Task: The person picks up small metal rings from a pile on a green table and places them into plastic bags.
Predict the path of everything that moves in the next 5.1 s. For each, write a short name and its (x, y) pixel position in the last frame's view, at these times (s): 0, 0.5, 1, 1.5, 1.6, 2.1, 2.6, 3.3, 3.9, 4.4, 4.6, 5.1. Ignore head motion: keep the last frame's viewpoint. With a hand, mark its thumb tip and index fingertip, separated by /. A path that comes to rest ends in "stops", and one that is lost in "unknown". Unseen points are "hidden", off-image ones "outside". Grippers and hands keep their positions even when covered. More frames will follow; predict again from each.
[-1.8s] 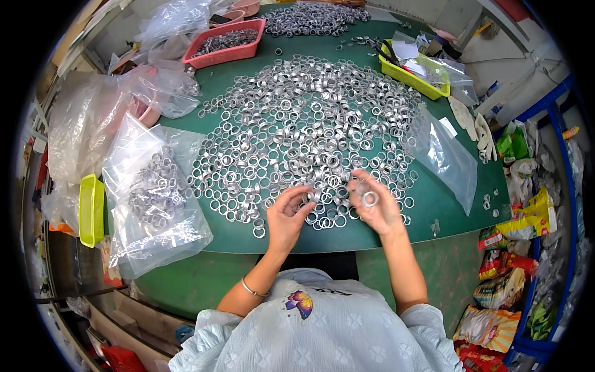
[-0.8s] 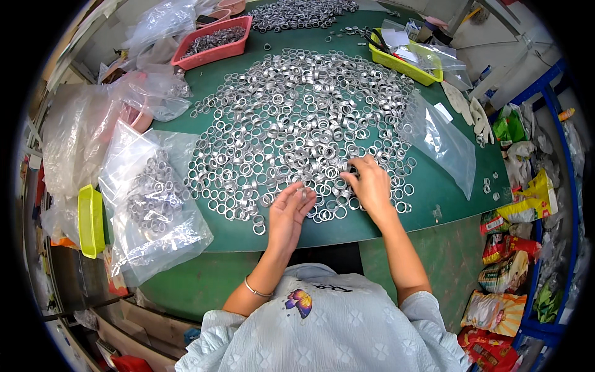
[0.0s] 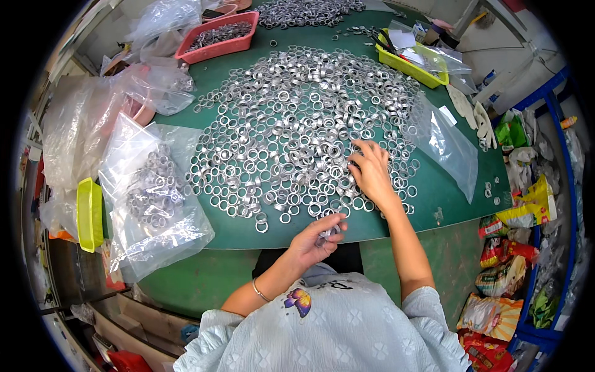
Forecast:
handful of metal rings: (327, 234) (325, 241) (325, 238) (325, 236) (326, 233) (325, 236) (321, 236) (325, 234) (327, 235) (320, 228) (317, 225) (310, 221)
left hand: (332, 218)/(342, 218) (335, 228)/(346, 217) (331, 222)/(345, 212) (330, 217)/(341, 207) (331, 212)/(340, 204) (334, 226)/(338, 212) (324, 217)/(335, 218) (327, 217)/(339, 210) (324, 215)/(341, 216) (312, 206)/(331, 204) (311, 208)/(321, 204) (301, 205)/(310, 198)
right hand: (353, 165)/(352, 159) (351, 186)/(351, 181) (342, 193)/(348, 189) (353, 199)/(347, 192) (346, 215)/(338, 209) (353, 168)/(351, 163) (351, 173)/(353, 162) (361, 182)/(365, 172) (369, 166)/(371, 158) (334, 205)/(333, 197) (327, 179)/(328, 169) (319, 182)/(316, 170)

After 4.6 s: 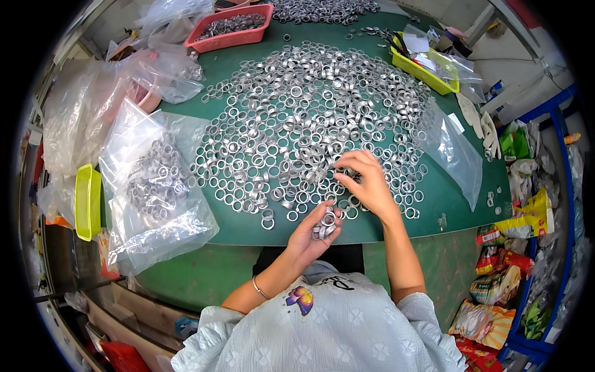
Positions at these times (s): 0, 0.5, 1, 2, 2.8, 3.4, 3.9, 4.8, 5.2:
handful of metal rings: (324, 224) (318, 219) (320, 215) (317, 212) (159, 214) hidden hidden hidden hidden
left hand: (320, 207)/(329, 202) (309, 203)/(318, 196) (315, 203)/(322, 192) (302, 192)/(320, 187) (143, 220)/(150, 209) (141, 215)/(143, 201) (243, 209)/(238, 185) (311, 148)/(321, 137) (306, 189)/(327, 174)
right hand: (337, 179)/(339, 169) (329, 180)/(326, 169) (322, 172)/(324, 157) (327, 216)/(323, 201) (337, 198)/(333, 195) (323, 129)/(330, 113) (315, 195)/(314, 170) (322, 161)/(329, 145) (326, 210)/(326, 179)

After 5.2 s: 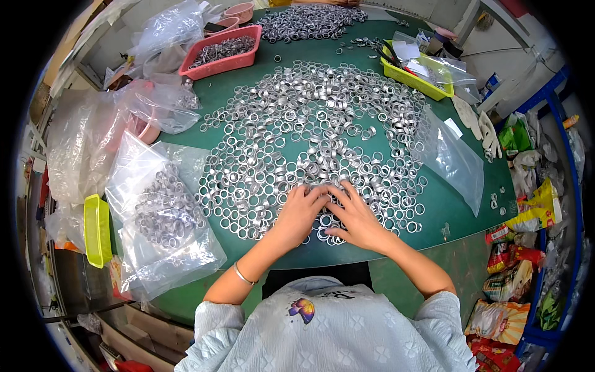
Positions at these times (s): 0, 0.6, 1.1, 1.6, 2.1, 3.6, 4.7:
handful of metal rings: hidden hidden (330, 238) (326, 246) (326, 245) (318, 243) (315, 248)
left hand: (308, 213)/(327, 197) (288, 233)/(308, 222) (330, 226)/(344, 224) (328, 232)/(342, 230) (325, 228)/(338, 221) (306, 227)/(324, 218) (315, 236)/(322, 229)
right hand: (329, 232)/(326, 202) (356, 162)/(357, 154) (342, 169)/(346, 165) (344, 188)/(342, 181) (333, 183)/(336, 180) (319, 191)/(321, 185) (310, 195)/(310, 187)

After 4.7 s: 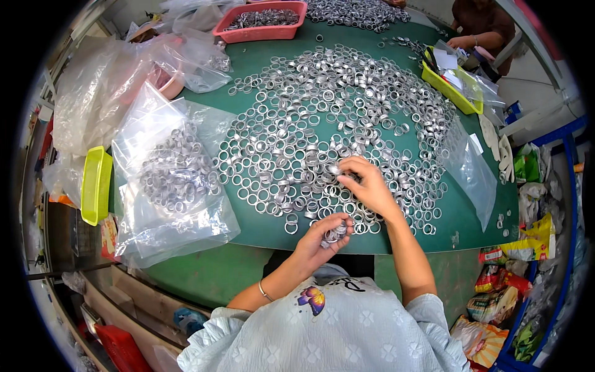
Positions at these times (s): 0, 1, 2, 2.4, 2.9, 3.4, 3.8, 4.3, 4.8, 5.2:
handful of metal rings: (334, 233) (336, 240) (331, 246) (325, 243) (329, 234) (335, 242) (339, 247) (339, 239) stops
left hand: (336, 221)/(343, 215) (339, 224)/(348, 216) (333, 225)/(342, 232) (326, 220)/(333, 230) (322, 215)/(340, 208) (334, 221)/(345, 225) (339, 224)/(347, 232) (331, 219)/(344, 219) (337, 217)/(354, 212) (341, 217)/(356, 216)
right hand: (339, 179)/(340, 170) (331, 183)/(332, 176) (324, 186)/(327, 181) (321, 191)/(326, 185) (376, 183)/(386, 165) (350, 232)/(344, 206) (381, 168)/(381, 162) (377, 188)/(374, 180) (375, 210)/(368, 203) (371, 221)/(364, 216)

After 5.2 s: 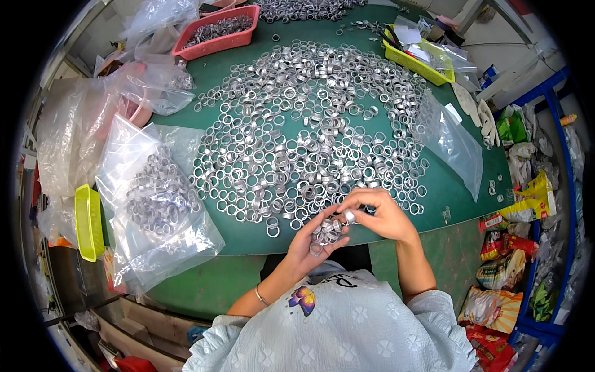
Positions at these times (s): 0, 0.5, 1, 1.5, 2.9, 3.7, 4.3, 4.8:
left hand: (321, 212)/(337, 209) (319, 215)/(329, 219) (317, 209)/(332, 205) (317, 214)/(327, 215) (305, 209)/(320, 200) (311, 215)/(325, 211) (305, 212)/(320, 206) (308, 214)/(319, 207)
right hand: (351, 211)/(341, 208) (351, 170)/(345, 160) (349, 207)/(338, 197) (340, 164)/(347, 164) (330, 185)/(328, 176) (335, 170)/(338, 166) (323, 196)/(327, 187) (326, 151)/(330, 138)

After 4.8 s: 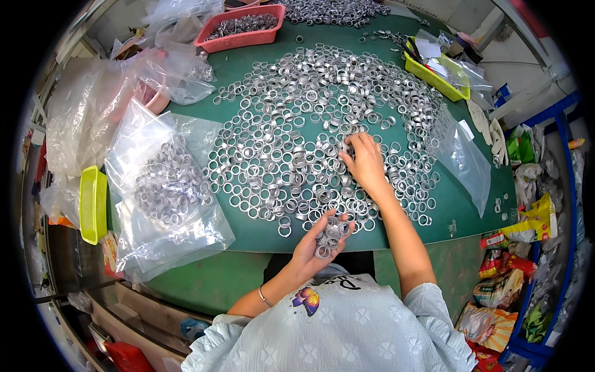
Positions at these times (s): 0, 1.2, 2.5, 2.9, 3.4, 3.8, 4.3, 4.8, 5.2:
small bunch of metal rings: hidden hidden (356, 130) (367, 120) (370, 120) (347, 127) (355, 129) (345, 122) (347, 121)
right hand: (342, 156)/(347, 143) (375, 170)/(378, 167) (352, 133)/(353, 127) (365, 112)/(360, 110) (372, 110)/(361, 100) (340, 131)/(346, 124) (353, 124)/(349, 126) (336, 121)/(339, 119) (337, 116)/(338, 122)

